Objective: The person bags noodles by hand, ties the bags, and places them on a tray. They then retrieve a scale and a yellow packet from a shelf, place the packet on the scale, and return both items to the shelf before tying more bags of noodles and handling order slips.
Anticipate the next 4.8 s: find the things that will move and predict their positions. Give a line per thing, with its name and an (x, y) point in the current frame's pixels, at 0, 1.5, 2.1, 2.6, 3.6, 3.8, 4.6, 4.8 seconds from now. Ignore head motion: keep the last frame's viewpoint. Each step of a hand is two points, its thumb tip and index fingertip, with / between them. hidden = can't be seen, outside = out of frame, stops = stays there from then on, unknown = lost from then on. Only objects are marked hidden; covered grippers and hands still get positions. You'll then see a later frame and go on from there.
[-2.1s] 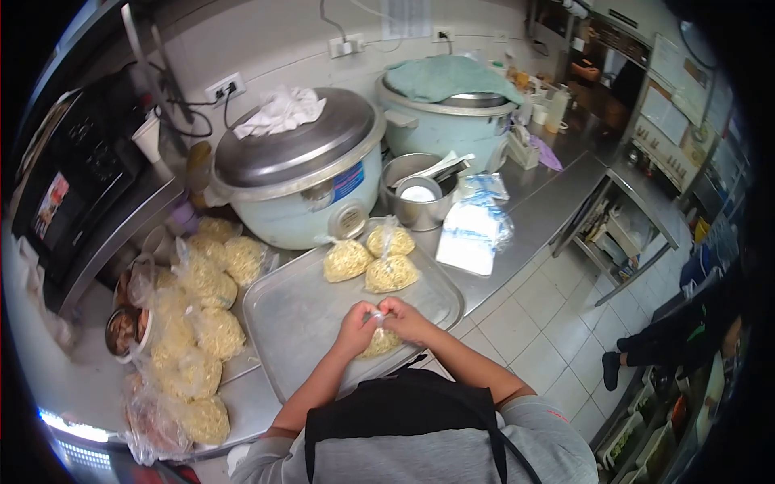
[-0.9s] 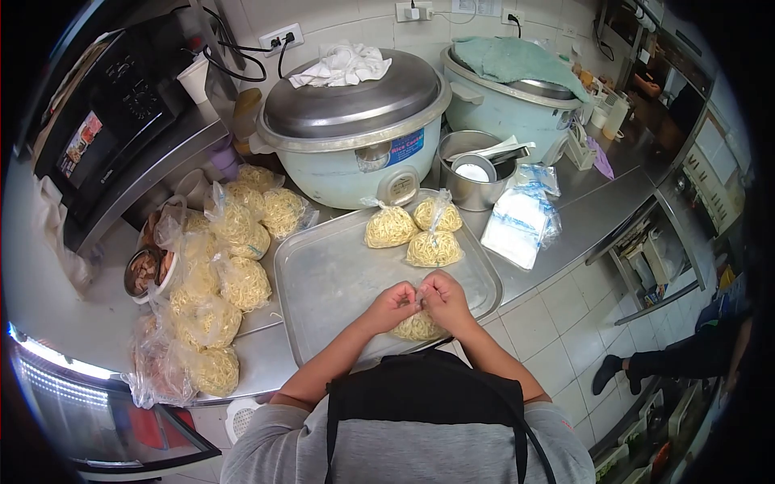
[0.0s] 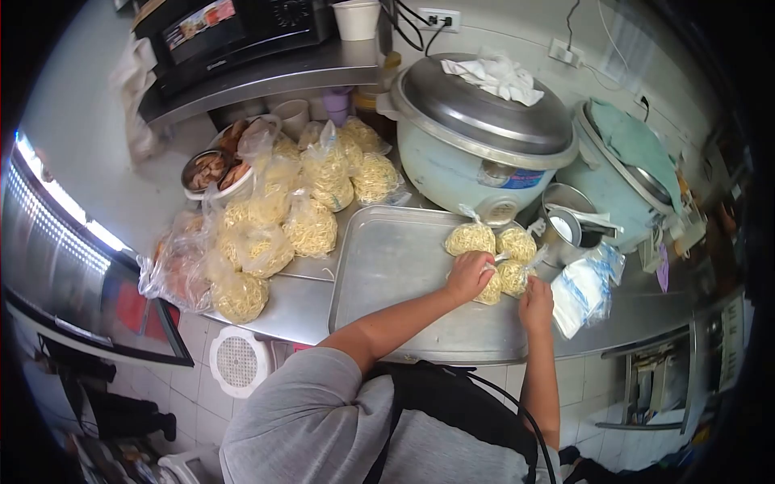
clear bag of yellow noodles: (326, 168) (389, 311) (427, 307) (427, 324) (422, 336) (418, 338) (410, 352) (406, 358)
left hand: (491, 270)/(489, 261) (402, 307)/(395, 296) (392, 284)/(393, 278) (403, 294)/(405, 293) (431, 342)/(423, 333) (431, 347)/(428, 337) (415, 347)/(442, 313) (408, 372)/(421, 361)
right hand: (528, 294)/(531, 279) (401, 323)/(404, 297) (480, 330)/(477, 326) (450, 319)/(463, 305) (416, 350)/(453, 313) (401, 354)/(431, 316) (396, 324)/(405, 327) (400, 322)/(412, 324)

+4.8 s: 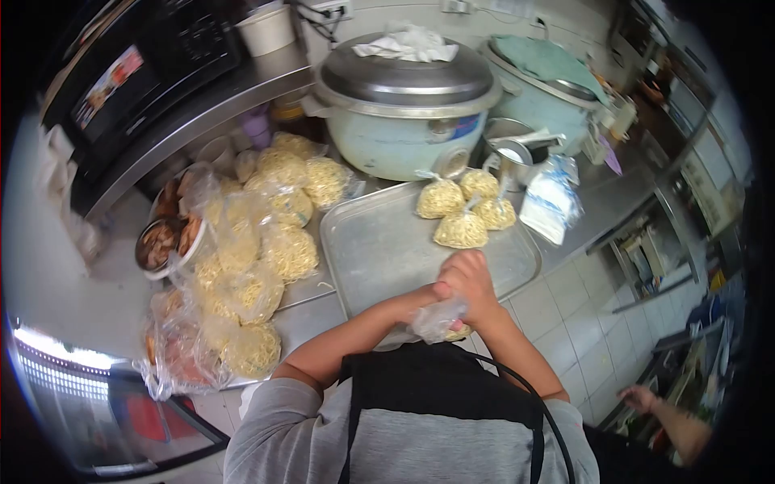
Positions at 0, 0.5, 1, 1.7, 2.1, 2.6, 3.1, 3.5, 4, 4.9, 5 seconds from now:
clear bag of yellow noodles: (441, 323) (459, 336) (479, 341) (472, 303) (499, 234) (460, 282) (446, 303) (436, 301) (435, 305) (506, 241) (507, 242)
left hand: (457, 330)/(459, 317) (469, 321)/(475, 321) (492, 310)/(486, 328) (491, 317)/(487, 316) (481, 237)/(483, 239) (471, 264)/(471, 259) (449, 284)/(449, 280) (438, 273)/(438, 269) (442, 282)/(440, 278) (511, 225)/(510, 225) (511, 224)/(509, 224)
right hand: (433, 286)/(444, 283) (469, 268)/(462, 290) (552, 255)/(536, 278) (533, 316)/(531, 316) (480, 251)/(474, 260) (479, 261)/(478, 260) (452, 283)/(455, 278) (447, 286)/(448, 278) (447, 284)/(449, 278) (602, 280)/(603, 271) (616, 300)/(617, 294)

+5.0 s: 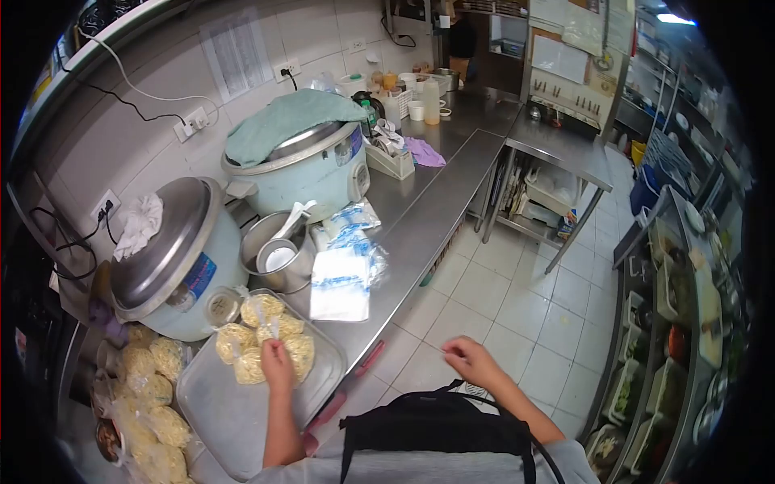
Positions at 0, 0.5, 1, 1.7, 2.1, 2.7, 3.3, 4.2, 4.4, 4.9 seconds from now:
white printed order slip: hidden hidden hidden (453, 3) (445, 4) (463, 2) (493, 23) (472, 102) (464, 95) outside
white printed order slip: hidden hidden hidden hidden hidden hidden hidden (442, 118) (428, 131) (433, 128)
left hand: (279, 346)/(278, 346) (379, 201)/(369, 186) (477, 117)/(474, 112) (453, 37)/(447, 36) (437, 4)/(432, 2) outside (475, 22)/(469, 23) (438, 121)/(445, 123) (431, 127)/(427, 128) (436, 122)/(430, 127)
right hand: (447, 357)/(446, 348) (512, 259)/(509, 257) (564, 180)/(564, 184) (495, 120)/(494, 121) (486, 112)/(487, 113) (486, 111)/(487, 112) (484, 114)/(484, 116) (465, 111)/(460, 115) (450, 105)/(441, 106) outside

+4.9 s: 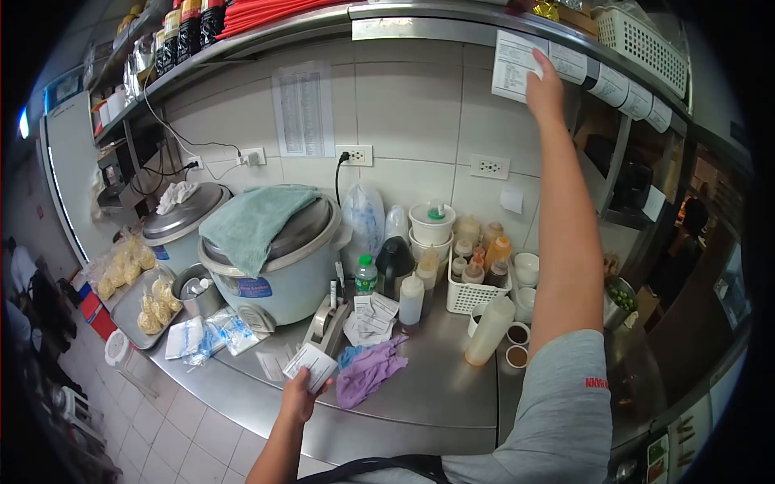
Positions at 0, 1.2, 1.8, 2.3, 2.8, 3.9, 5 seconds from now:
white printed order slip: (310, 365) (243, 437) hidden hidden hidden hidden hidden
white printed order slip: (276, 365) (230, 426) outside hidden hidden hidden hidden
left hand: (302, 365)/(315, 362) (255, 458)/(251, 444) unknown
right hand: (531, 68)/(533, 45) (252, 411)/(255, 410) outside outside/(164, 482) unknown

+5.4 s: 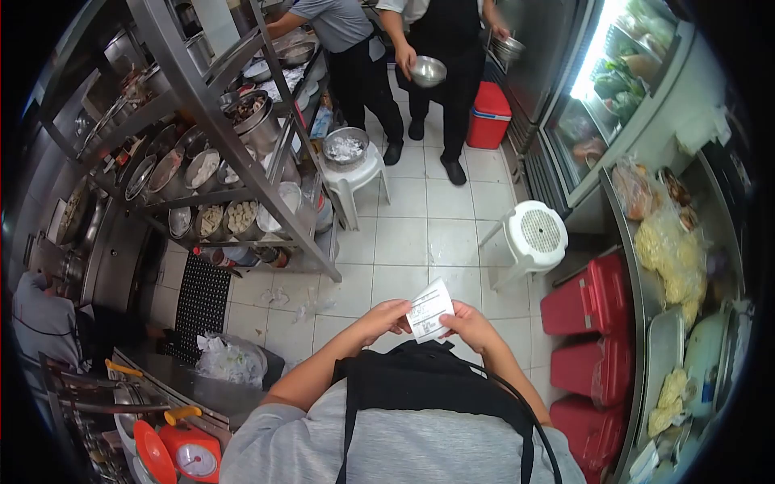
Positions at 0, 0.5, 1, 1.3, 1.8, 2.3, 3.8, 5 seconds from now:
white printed order slip: (430, 311) (426, 206) (385, 106) (353, 88) (301, 32) outside outside hidden
left hand: (410, 305)/(415, 312) (410, 207)/(407, 202) (240, 156)/(219, 152) (204, 92)/(170, 100) (196, 88)/(163, 104) (192, 93)/(168, 109) (177, 171)/(160, 192) (242, 184)/(232, 190)
right hand: (442, 318)/(434, 312) (442, 212)/(433, 206) (400, 113)/(391, 108) (365, 94)/(361, 89) (310, 40)/(313, 33) outside (285, 38)/(289, 42) (296, 193)/(297, 190)

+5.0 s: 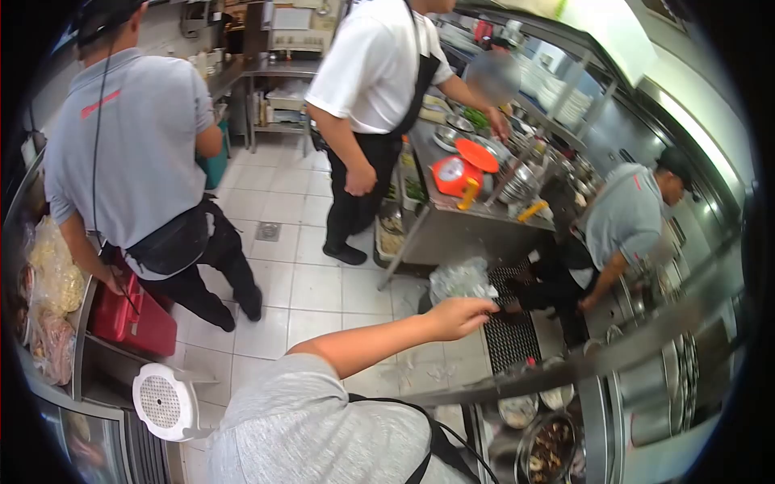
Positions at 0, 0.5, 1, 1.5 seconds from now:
left hand: (482, 321)/(489, 311) (254, 257)/(254, 259) (227, 270)/(225, 271) (330, 185)/(327, 183)
right hand: (440, 414)/(441, 420) (387, 345)/(392, 350) (344, 279)/(346, 282) (393, 248)/(394, 254)

